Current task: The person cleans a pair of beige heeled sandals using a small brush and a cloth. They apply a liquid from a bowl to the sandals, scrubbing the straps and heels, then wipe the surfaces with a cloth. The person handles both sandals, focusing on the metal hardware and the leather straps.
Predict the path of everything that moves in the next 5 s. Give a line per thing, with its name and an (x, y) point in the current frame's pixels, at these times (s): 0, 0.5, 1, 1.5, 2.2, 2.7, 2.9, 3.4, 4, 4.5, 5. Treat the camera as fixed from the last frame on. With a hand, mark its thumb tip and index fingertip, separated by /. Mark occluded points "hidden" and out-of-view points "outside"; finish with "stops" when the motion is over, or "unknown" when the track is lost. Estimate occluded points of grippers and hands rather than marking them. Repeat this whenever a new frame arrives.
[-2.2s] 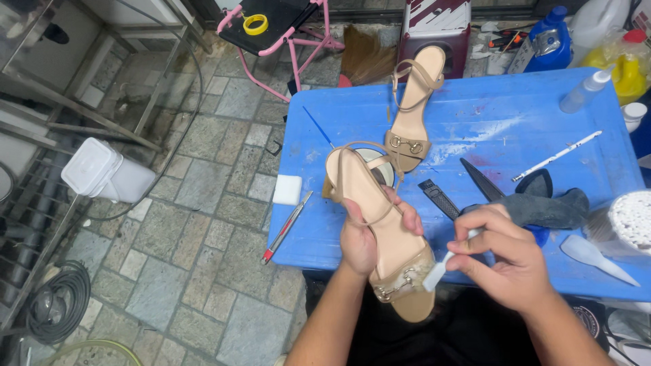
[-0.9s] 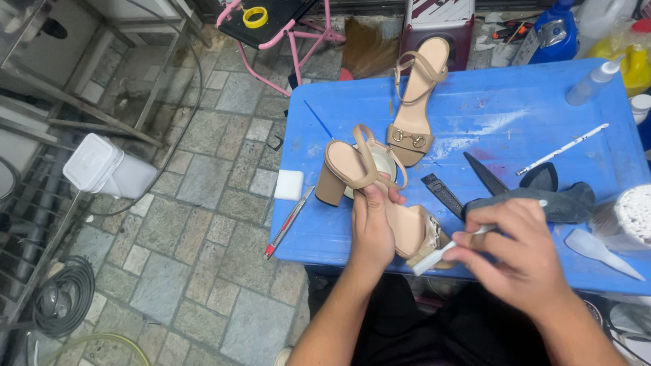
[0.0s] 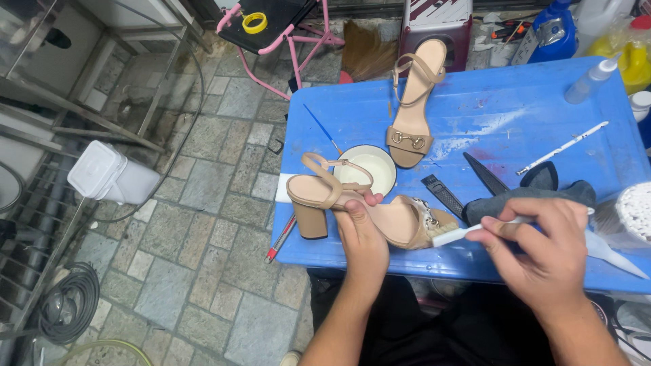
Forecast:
beige heeled sandal: (372, 216) (376, 216) (380, 224) (382, 233) (346, 239) (360, 224) (366, 222) (371, 218) (383, 233) (366, 221) (376, 220)
white toothbrush: (493, 226) (481, 228) (454, 239) (466, 220) (456, 196) (439, 199) stops
grey and blue cloth: (535, 195) (535, 195) (535, 195) (535, 195) (535, 195) (516, 211) (516, 211) (523, 195) (433, 242) (432, 255) (418, 261)
left hand: (350, 201)/(361, 188) (350, 205)/(365, 189) (340, 207)/(377, 189) (338, 210)/(383, 196) (303, 227)/(342, 208) (317, 213)/(359, 195) (323, 208)/(366, 191) (330, 204)/(372, 186) (376, 238)/(398, 204) (333, 216)/(363, 189) (351, 218)/(387, 196)
right hand: (464, 240)/(483, 232) (461, 245)/(480, 235) (441, 256)/(453, 239) (465, 231)/(475, 217) (472, 211)/(477, 201) (517, 210)/(539, 181) (535, 193)/(540, 188) (572, 198)/(569, 192) (426, 239)/(428, 226) (435, 286)/(438, 256) (430, 295)/(421, 279)

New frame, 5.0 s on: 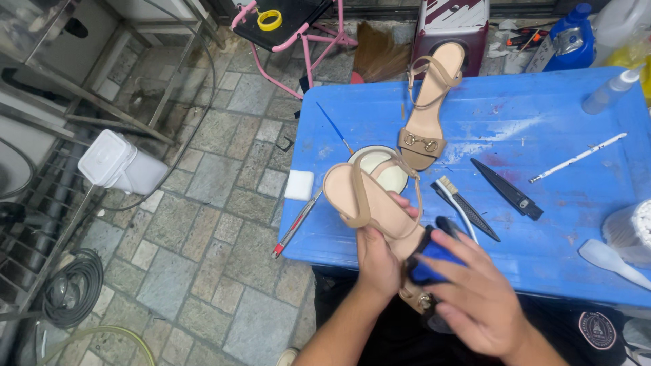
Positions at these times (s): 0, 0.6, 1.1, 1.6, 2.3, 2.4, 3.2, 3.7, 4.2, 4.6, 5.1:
beige heeled sandal: (387, 224) (387, 214) (387, 241) (378, 218) (394, 223) (398, 221) (400, 225) (400, 228) (391, 223) (398, 226) (408, 227)
grey and blue cloth: (435, 264) (453, 260) (455, 260) (474, 263) (454, 262) (451, 269) (452, 284) (471, 287) (450, 254) (450, 263) (468, 272)
left hand: (361, 220)/(397, 200) (393, 205)/(401, 198) (394, 247)/(393, 213) (336, 205)/(369, 183) (367, 213)/(402, 195) (378, 214)/(407, 195) (390, 223)/(410, 202) (379, 214)/(408, 198) (364, 212)/(400, 196) (381, 214)/(409, 200) (394, 211)/(421, 202)
right hand: (438, 302)/(430, 285) (438, 308)/(425, 275) (454, 259)/(446, 240) (487, 260)/(486, 234) (441, 306)/(437, 271) (442, 309)/(438, 280) (439, 286)/(431, 275) (485, 252)/(470, 247) (451, 319)/(429, 266) (464, 299)/(436, 274) (463, 292)/(456, 271)

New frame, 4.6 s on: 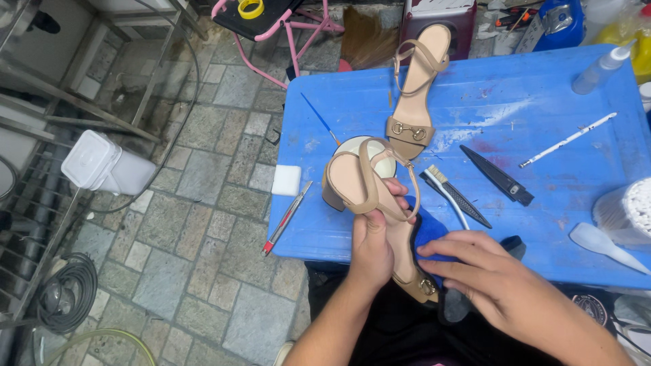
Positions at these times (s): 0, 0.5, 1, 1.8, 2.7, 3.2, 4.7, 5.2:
beige heeled sandal: (387, 219) (397, 220) (397, 225) (390, 230) (391, 237) (369, 223) (375, 223) (383, 226)
grey and blue cloth: (439, 256) (457, 265) (451, 276) (477, 261) (453, 248) (465, 244) (539, 274) (500, 295)
left hand: (368, 207)/(398, 191) (381, 204)/(410, 192) (387, 213)/(414, 202) (355, 216)/(389, 197) (370, 229)/(399, 205) (333, 215)/(357, 190) (340, 211)/(362, 191) (346, 214)/(372, 194)
right hand: (455, 290)/(426, 266) (455, 283)/(447, 262) (446, 300)/(439, 287) (527, 239)/(538, 238) (451, 256)/(455, 245) (462, 286)/(496, 246) (559, 273)/(560, 256) (519, 263)/(539, 256)

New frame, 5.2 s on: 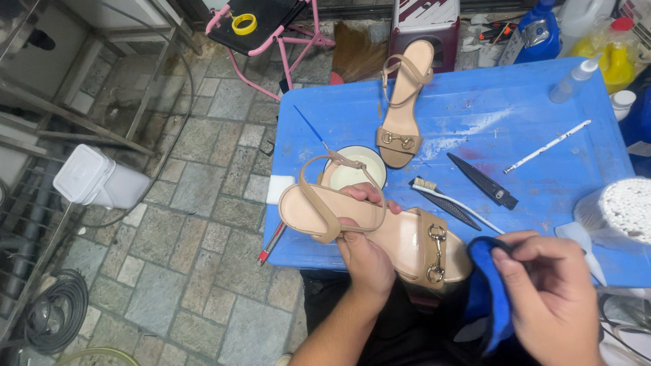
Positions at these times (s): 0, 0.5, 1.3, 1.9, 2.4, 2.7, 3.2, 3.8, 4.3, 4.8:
beige heeled sandal: (374, 228) (363, 231) (371, 231) (372, 230) (372, 230) (372, 231) (371, 243) (377, 270) (376, 272) (375, 262)
grey and blue cloth: (488, 293) (466, 277) (453, 286) (442, 289) (459, 264) (462, 258) (466, 304) (467, 304) (471, 291) (469, 296)
left hand: (339, 217)/(364, 198) (340, 222)/(361, 203) (344, 215)/(363, 199) (357, 217)/(366, 199) (332, 223)/(366, 202) (345, 227)/(368, 206) (353, 247)/(368, 218) (386, 300)/(390, 248) (378, 296)/(387, 247) (370, 279)/(380, 240)
right hand: (505, 262)/(523, 254) (443, 265)/(447, 245) (441, 278)/(429, 269) (432, 293)/(431, 281) (442, 296)/(432, 269) (440, 289)/(438, 249) (452, 287)/(443, 251) (460, 263)/(451, 248) (460, 261)/(466, 235) (449, 263)/(454, 249)

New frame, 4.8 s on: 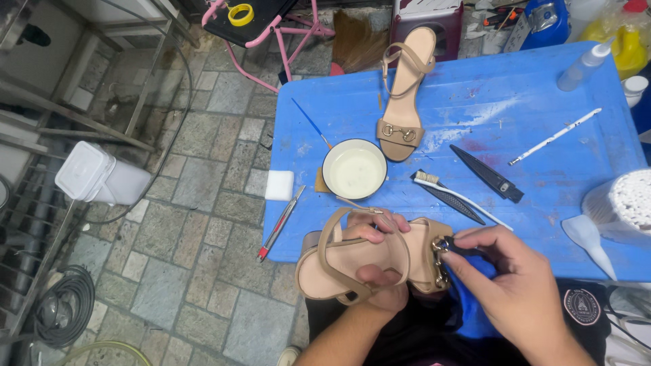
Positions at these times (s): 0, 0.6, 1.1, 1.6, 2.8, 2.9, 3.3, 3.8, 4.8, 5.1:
beige heeled sandal: (374, 262) (370, 234) (443, 200) (431, 205) (458, 232) (454, 231) (426, 231) (431, 242) (407, 248) (409, 262)
grey and blue cloth: (472, 295) (492, 307) (483, 317) (481, 314) (472, 332) (469, 338) (505, 327) (591, 326) (462, 278) (474, 289)
left hand: (369, 281)/(380, 239) (312, 215)/(360, 200) (423, 230)/(398, 233) (487, 260)/(488, 226) (457, 237)/(451, 201) (470, 252)/(444, 202) (438, 234)/(431, 208) (416, 222)/(440, 229) (391, 225)/(409, 220) (391, 238)/(425, 228)
right hand: (452, 261)/(456, 247) (489, 299)/(479, 256) (477, 284)/(459, 236) (471, 284)/(466, 230) (483, 311)/(502, 260) (479, 314)/(504, 262) (520, 363)/(514, 304) (609, 291)/(606, 289) (501, 260)/(487, 250) (497, 278)/(488, 267)

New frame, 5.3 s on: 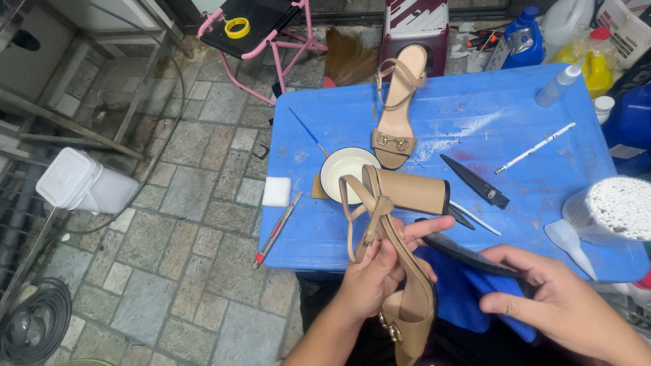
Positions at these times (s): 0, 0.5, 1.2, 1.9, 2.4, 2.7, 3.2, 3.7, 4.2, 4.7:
beige heeled sandal: (405, 256) (372, 249) (299, 246) (349, 265) (393, 278) (394, 282) (398, 279) stops
grey and blue cloth: (474, 287) (488, 246) (394, 202) (408, 213) (449, 251) (450, 261) (464, 234) (474, 260) (451, 251) (465, 260)
left hand: (383, 234)/(407, 226) (357, 240)/(374, 231) (306, 243)/(304, 231) (345, 239)/(358, 232) (403, 281)/(402, 270) (407, 284)/(410, 278) (407, 271)/(415, 277) (399, 243)/(410, 261) (404, 249)/(415, 269) (397, 263)/(415, 275)
right hand: (486, 305)/(476, 272) (534, 208)/(502, 193) (367, 176)/(358, 166) (406, 218)/(395, 203) (456, 271)/(444, 257) (457, 282)/(445, 269) (457, 258)/(442, 242) (471, 275)/(461, 264) (451, 267)/(442, 260) (457, 269)/(444, 263)

